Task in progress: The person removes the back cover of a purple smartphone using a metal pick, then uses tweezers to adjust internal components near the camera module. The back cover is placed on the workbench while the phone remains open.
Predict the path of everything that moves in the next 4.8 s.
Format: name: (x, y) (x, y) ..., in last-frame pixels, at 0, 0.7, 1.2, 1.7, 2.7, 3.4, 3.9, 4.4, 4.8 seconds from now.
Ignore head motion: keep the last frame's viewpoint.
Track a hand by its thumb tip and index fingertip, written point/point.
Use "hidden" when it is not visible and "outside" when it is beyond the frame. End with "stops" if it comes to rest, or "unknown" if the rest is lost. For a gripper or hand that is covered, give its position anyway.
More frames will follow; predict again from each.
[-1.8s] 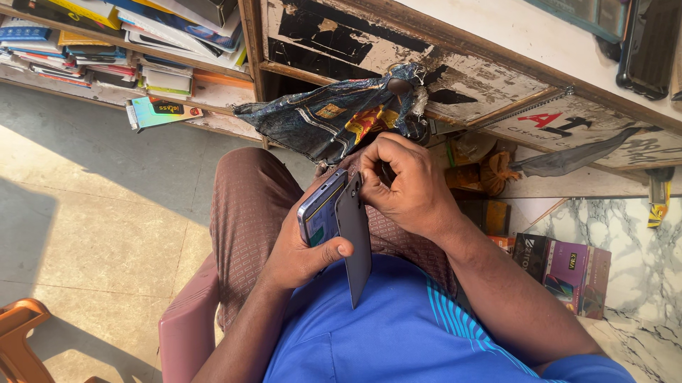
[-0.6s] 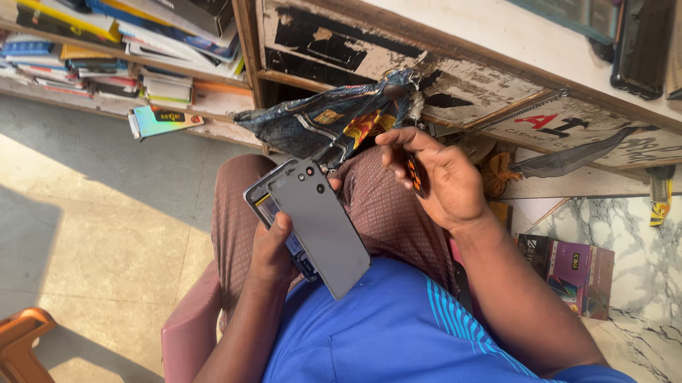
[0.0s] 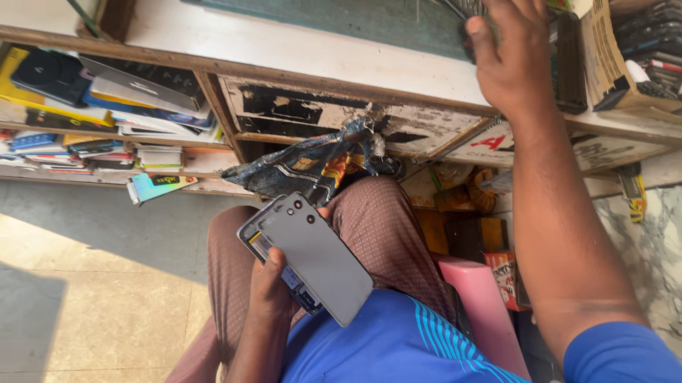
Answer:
opened smartphone body: (272, 255) (289, 250) (290, 248) (312, 267) (327, 252) (321, 275) (329, 254) (277, 245) (288, 252)
purple phone back cover: (317, 259) (329, 230) (373, 210) (379, 205) (355, 269) (350, 278) (360, 268) (327, 253) (353, 150)
black and orange pry tool: (470, 27) (476, 44) stops
left hand: (274, 254)/(303, 221) (297, 248)/(304, 208) (280, 242)/(297, 198) (267, 231)/(326, 215) (306, 233)/(362, 253) (336, 245)/(376, 274) (265, 224)/(344, 235) (316, 283)/(317, 223) (243, 270)/(286, 218)
right hand: (475, 19)/outside (351, 297)/(357, 193) (425, 217)/(355, 221) (440, 206)/(374, 214) (376, 263)/(368, 243) (380, 284)/(333, 235) (377, 275)/(353, 229) (351, 298)/(350, 231) (362, 211)/(378, 136)

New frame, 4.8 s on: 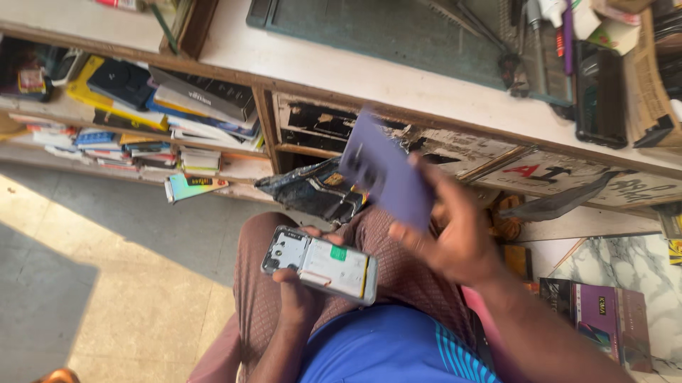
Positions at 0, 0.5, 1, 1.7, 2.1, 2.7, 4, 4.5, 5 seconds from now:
opened smartphone body: (320, 265) (321, 276) (317, 266) (309, 262) (304, 255) (301, 254) (300, 276) stops
purple phone back cover: (388, 172) outside (340, 16) (340, 16) (340, 16) (340, 16) hidden hidden hidden
metal tweezers: hidden hidden (432, 7) (455, 21) (450, 27) (446, 31) (378, 207) (390, 226) (387, 237)
left hand: (278, 278)/(318, 232) (276, 261)/(323, 233) (267, 243)/(319, 222) (258, 234)/(309, 216) (255, 229)/(303, 214) (254, 228)/(300, 215) (236, 257)/(304, 241) (238, 254)/(307, 241) (228, 255)/(296, 240)
right hand: (397, 233)/(416, 162) (361, 24)/outside (454, 11)/outside (426, 40)/(437, 19) (419, 45)/(427, 28) (415, 43)/(421, 30) (357, 217)/(364, 209) (365, 229)/(374, 219) (376, 246)/(368, 256)

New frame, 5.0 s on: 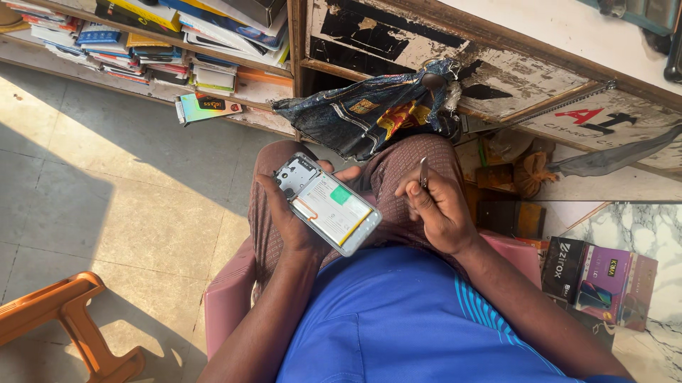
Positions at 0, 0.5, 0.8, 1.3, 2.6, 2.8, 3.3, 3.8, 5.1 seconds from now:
opened smartphone body: (326, 203) (323, 205) (324, 205) (339, 214) (343, 218) (346, 219) (338, 219) (342, 222) (353, 239)
metal tweezers: (423, 174) (419, 182) (418, 195) (402, 177) (369, 203) (390, 185) (420, 168) (443, 177) (428, 182)
left hand: (257, 177)/(327, 169) (249, 187)/(338, 163) (249, 188)/(343, 160) (273, 189)/(363, 176) (294, 195)/(358, 185) (289, 193)/(365, 191) (270, 193)/(365, 181) (275, 194)/(370, 183) (306, 178)/(375, 165)
right hand: (410, 183)/(399, 193) (412, 197)/(404, 201) (414, 207)/(408, 214) (386, 180)/(380, 178) (344, 217)/(351, 217) (358, 196)/(355, 192) (387, 176)/(392, 172) (416, 166)/(416, 197) (398, 187)/(401, 178)

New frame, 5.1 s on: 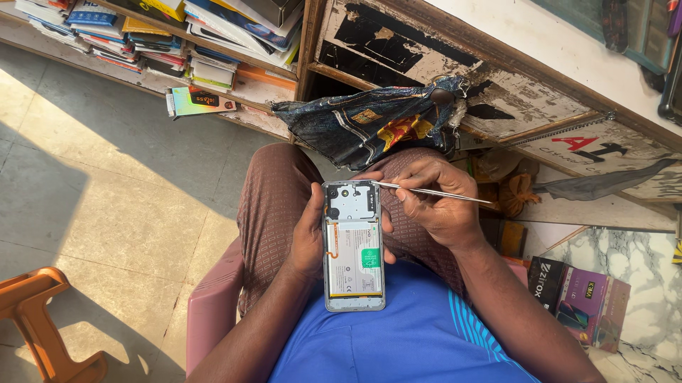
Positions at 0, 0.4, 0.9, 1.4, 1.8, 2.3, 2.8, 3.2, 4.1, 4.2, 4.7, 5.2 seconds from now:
opened smartphone body: (353, 246) (356, 254) (355, 252) (355, 255) (356, 253) (354, 252) (355, 253) (354, 251) (354, 231) (355, 231) (365, 233) (367, 235)
metal tweezers: (432, 193) (431, 195) (438, 198) (432, 198) (434, 191) (435, 188) (399, 210) (374, 197) (442, 176) (438, 177) (470, 173) (436, 222)
left hand: (309, 180)/(379, 172) (315, 185)/(388, 184) (314, 185)/(388, 185) (316, 185)/(389, 188) (316, 185)/(388, 184) (314, 184)/(387, 183) (317, 186)/(384, 193) (315, 187)/(382, 198) (299, 181)/(356, 157) (299, 181)/(355, 156) (288, 188)/(355, 162) (311, 184)/(356, 163)
right hand: (401, 196)/(405, 187) (402, 203)/(403, 195) (408, 203)/(411, 194) (403, 204)/(405, 197) (402, 199)/(406, 192) (411, 197)/(414, 188) (386, 194)/(382, 184) (369, 184)/(377, 174) (415, 168)/(421, 190) (409, 174)/(416, 187) (472, 160)/(438, 170) (405, 217)/(403, 204)

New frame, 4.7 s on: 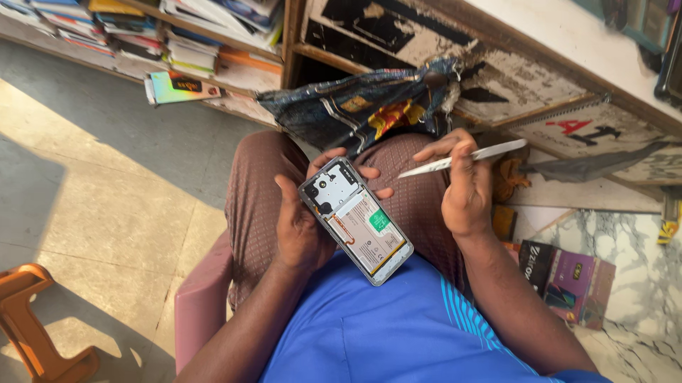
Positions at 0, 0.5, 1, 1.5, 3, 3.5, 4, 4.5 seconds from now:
metal tweezers: (462, 159) (428, 209) (410, 205) (404, 214) (406, 216) (403, 222) (409, 205) (405, 220)
left hand: (275, 177)/(345, 148) (299, 172)/(346, 150) (300, 172)/(349, 148) (306, 176)/(356, 160) stops
right hand: (465, 145)/(430, 156) (396, 204)/(395, 191) (379, 198)/(378, 182) (371, 196)/(373, 185) (372, 201)/(376, 190) (368, 200)/(369, 192) (375, 195)/(380, 185) (371, 201)/(377, 192)

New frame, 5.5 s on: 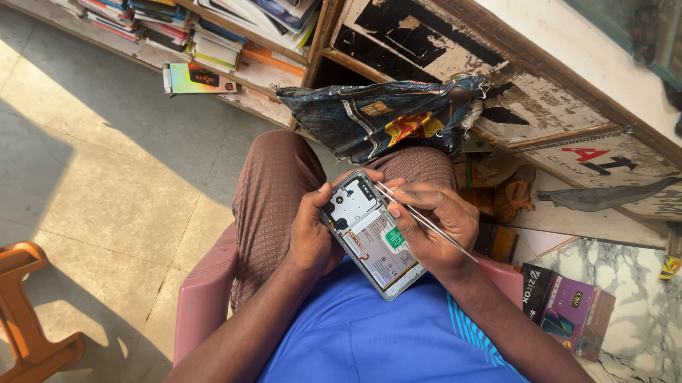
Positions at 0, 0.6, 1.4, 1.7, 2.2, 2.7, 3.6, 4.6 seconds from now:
metal tweezers: (426, 222) (407, 211) (419, 180) (405, 194) (395, 202) (467, 175) (401, 211) (418, 224)
left hand: (326, 183)/(377, 174) (331, 187)/(373, 164) (330, 185)/(375, 163) (329, 184)/(373, 161) (330, 187)/(369, 164) (320, 181)/(373, 157) (334, 190)/(374, 167) (317, 177)/(367, 168)
right hand: (393, 208)/(398, 197) (376, 189)/(383, 181) (383, 168)/(395, 170) (370, 187)/(375, 169) (360, 178)/(376, 173) (425, 146)/(436, 160) (369, 187)/(383, 181) (397, 215)/(398, 191)

